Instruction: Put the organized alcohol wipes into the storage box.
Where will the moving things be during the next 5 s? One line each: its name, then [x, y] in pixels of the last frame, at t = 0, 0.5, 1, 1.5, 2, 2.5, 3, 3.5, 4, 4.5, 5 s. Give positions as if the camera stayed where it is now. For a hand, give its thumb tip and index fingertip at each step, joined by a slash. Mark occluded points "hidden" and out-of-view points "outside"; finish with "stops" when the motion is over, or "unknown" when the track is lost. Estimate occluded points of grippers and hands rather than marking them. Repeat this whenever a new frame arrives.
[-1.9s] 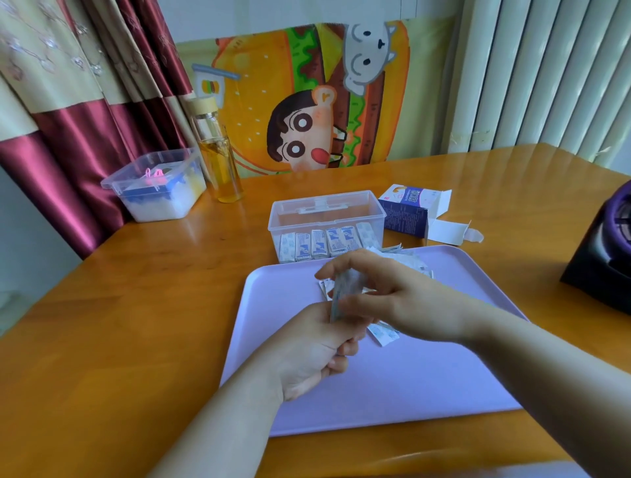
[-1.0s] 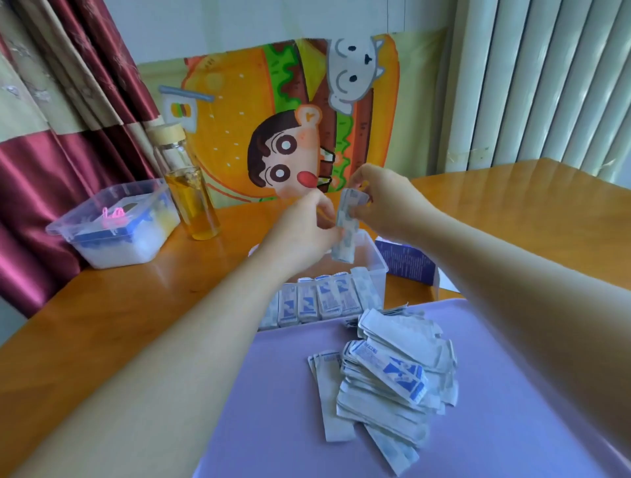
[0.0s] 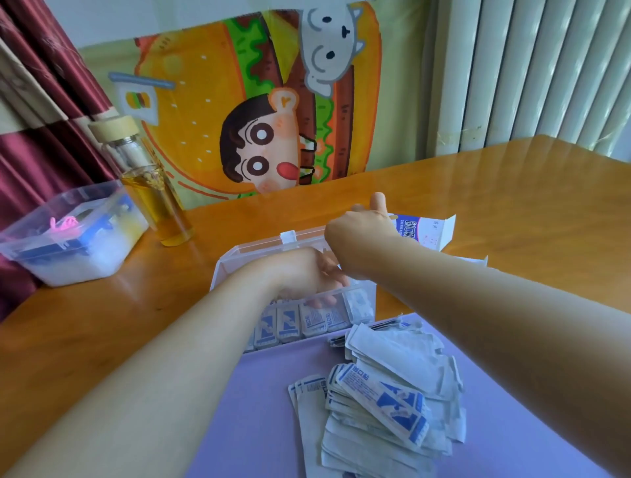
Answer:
stack of white patterned wipe packets: [394, 357] [394, 357] [419, 369] [382, 456] outside outside outside outside outside outside [269, 376]
small stack of blue-printed wipe packets: hidden hidden hidden hidden hidden [320, 437] [341, 427] [357, 409] outside stops
left hand: [341, 289]/[350, 290] [323, 255]/[338, 252] [322, 385]/[340, 384] [367, 451]/[391, 408] outside/[358, 457] outside outside outside/[253, 463] outside outside [275, 369]/[293, 363]
right hand: [339, 252]/[347, 253] [361, 321]/[359, 307] [405, 360]/[424, 358] [362, 431]/[360, 424] outside outside outside [336, 451]/[341, 433] outside outside [290, 333]/[280, 339]

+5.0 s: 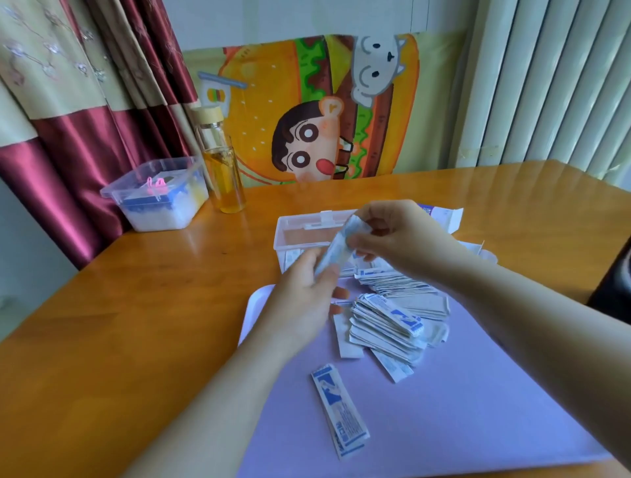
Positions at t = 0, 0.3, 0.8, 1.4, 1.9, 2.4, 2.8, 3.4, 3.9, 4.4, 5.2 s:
stack of white patterned wipe packets: [340, 248] [305, 202] [299, 220] [291, 260] [290, 264] stops
small stack of blue-printed wipe packets: [340, 409] [340, 409] [340, 409] [340, 409] [340, 409] [340, 409] [346, 396] [332, 359] [307, 326] [300, 299] [283, 280]
bunch of blue-printed wipe packets: [390, 314] [390, 314] [390, 314] [390, 314] [390, 314] [390, 314] [390, 314] [390, 314] [402, 318] [390, 276] [348, 288]
left hand: [336, 258]/[349, 251] [304, 209]/[310, 212] [282, 228]/[285, 219] [279, 229]/[289, 224] [277, 227]/[287, 223] [274, 227]/[285, 215] [335, 393]/[339, 362] [344, 376]/[338, 352] [319, 304]/[332, 298] [326, 284]/[333, 280] [311, 276]/[312, 267]
right hand: [347, 239]/[344, 237] [305, 214]/[304, 211] [303, 223]/[307, 221] [296, 246]/[307, 240] [293, 242]/[300, 238] [298, 239]/[293, 240] [332, 415]/[336, 381] [330, 390]/[347, 391] [391, 307]/[410, 305] [385, 294]/[398, 299] [338, 290]/[344, 296]

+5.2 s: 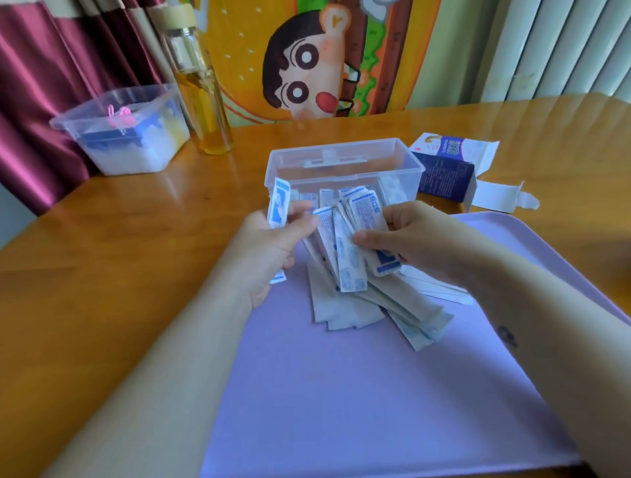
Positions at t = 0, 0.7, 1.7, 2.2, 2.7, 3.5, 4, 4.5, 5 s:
small stack of blue-printed wipe packets: [278, 227] [303, 204] [305, 241] [310, 249] [320, 252] [336, 248] [335, 200] [322, 142] [312, 196]
bunch of blue-printed wipe packets: [361, 233] [360, 237] [345, 238] [344, 231] hidden hidden hidden hidden hidden
left hand: [314, 217]/[315, 206] [328, 213]/[324, 222] [345, 217]/[358, 215] [335, 221]/[345, 215] [340, 223]/[358, 220] [364, 252]/[377, 259] [346, 221]/[365, 203] [292, 164]/[303, 168] [284, 171]/[297, 180]
right hand: [348, 235]/[357, 242] [344, 241]/[348, 234] [342, 237]/[322, 241] [333, 217]/[343, 224] [310, 320]/[300, 189] [348, 215]/[325, 200] [324, 222]/[315, 210] [318, 143]/[323, 143] [313, 190]/[322, 194]

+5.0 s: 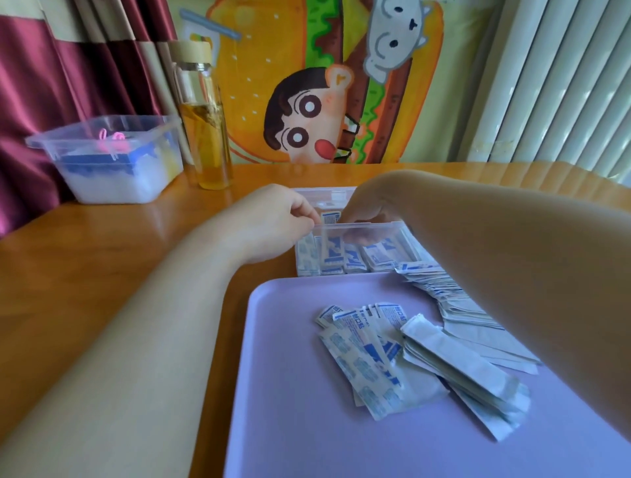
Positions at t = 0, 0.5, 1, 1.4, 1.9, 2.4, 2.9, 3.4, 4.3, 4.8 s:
small stack of blue-printed wipe packets: [332, 239] [331, 253] [330, 253] [331, 252] [331, 252] [331, 252] [331, 252] [331, 252] hidden hidden
pale patterned wipe packet: [360, 372] [360, 372] [360, 372] [360, 372] [360, 372] [332, 332] [312, 322] [294, 246] [317, 275] [322, 274]
bunch of pale patterned wipe packets: hidden hidden hidden hidden [457, 359] [458, 362] [463, 342] [416, 261] [383, 272] [378, 275]
single blue-printed wipe packet: hidden hidden hidden hidden hidden [344, 329] [336, 323] [319, 314] hidden hidden
left hand: [312, 211]/[327, 222] [314, 210]/[326, 219] [313, 211]/[323, 215] [313, 213]/[316, 221] [371, 326]/[346, 306] [361, 339]/[343, 266] [342, 328]/[326, 265] [294, 259]/[304, 262] [359, 264]/[359, 251] [378, 254]/[375, 241]
right hand: [331, 233]/[342, 238] [332, 234]/[336, 235] [317, 235]/[338, 236] [333, 200]/[342, 209] [428, 397]/[431, 341] [445, 376]/[466, 349] [450, 346]/[448, 339] [404, 273]/[398, 263] [386, 271]/[367, 262] [371, 280]/[356, 269]

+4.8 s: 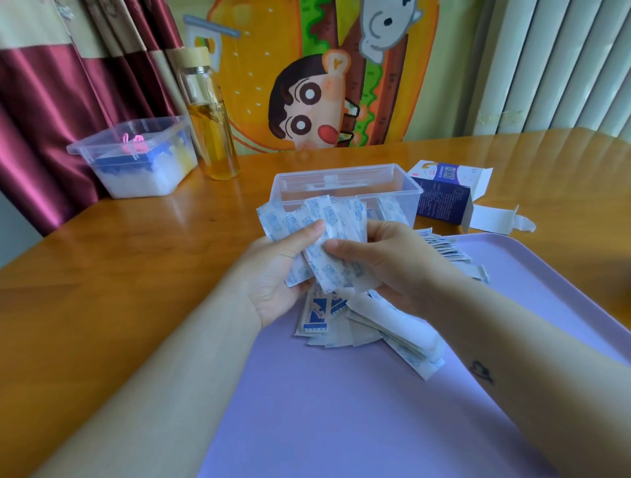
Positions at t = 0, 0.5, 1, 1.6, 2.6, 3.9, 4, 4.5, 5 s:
pale patterned wipe packet: [282, 241] [297, 247] [272, 230] hidden hidden hidden hidden hidden hidden
bunch of pale patterned wipe packets: [335, 242] [333, 238] [321, 243] [319, 260] [329, 242] [309, 266] [315, 266] [315, 264] [320, 263]
left hand: [329, 224]/[332, 214] [274, 199]/[346, 214] [301, 216]/[320, 212] [311, 230]/[338, 227] [286, 209]/[318, 219] [325, 241]/[336, 233] [333, 243]/[345, 244] [341, 245]/[346, 246] [346, 262]/[364, 252]
right hand: [324, 246]/[316, 238] [323, 240]/[321, 230] [335, 240]/[329, 242] [345, 225]/[339, 229] [326, 237]/[330, 239] [301, 272]/[302, 206] [297, 318]/[294, 201] [304, 321]/[297, 205] [303, 306]/[298, 215]

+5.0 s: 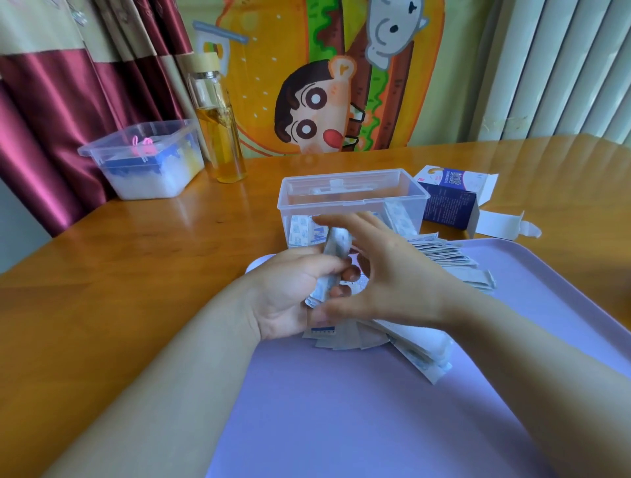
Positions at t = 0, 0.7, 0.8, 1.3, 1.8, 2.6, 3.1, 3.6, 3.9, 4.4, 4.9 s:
bunch of pale patterned wipe packets: [330, 266] [333, 264] [334, 263] [334, 266] [338, 234] [299, 176] [294, 223] [295, 233] stops
single blue-printed wipe packet: hidden [382, 226] [383, 225] [382, 222] [382, 220] [341, 161] [308, 191] [332, 193] [339, 193] [331, 218] [326, 226]
left hand: [354, 265]/[372, 256] [357, 267]/[364, 267] [350, 260]/[362, 257] [349, 257]/[367, 255] [351, 243]/[359, 244] [281, 170]/[287, 160] unknown
right hand: [313, 308]/[308, 219] [344, 233]/[337, 217] [347, 231]/[339, 218] [313, 305]/[309, 206] [337, 233]/[341, 236] [315, 175]/[320, 174] [304, 217]/[312, 221] [296, 179]/[313, 209] [330, 188]/[324, 203] [320, 210]/[337, 205] [320, 217]/[331, 221]

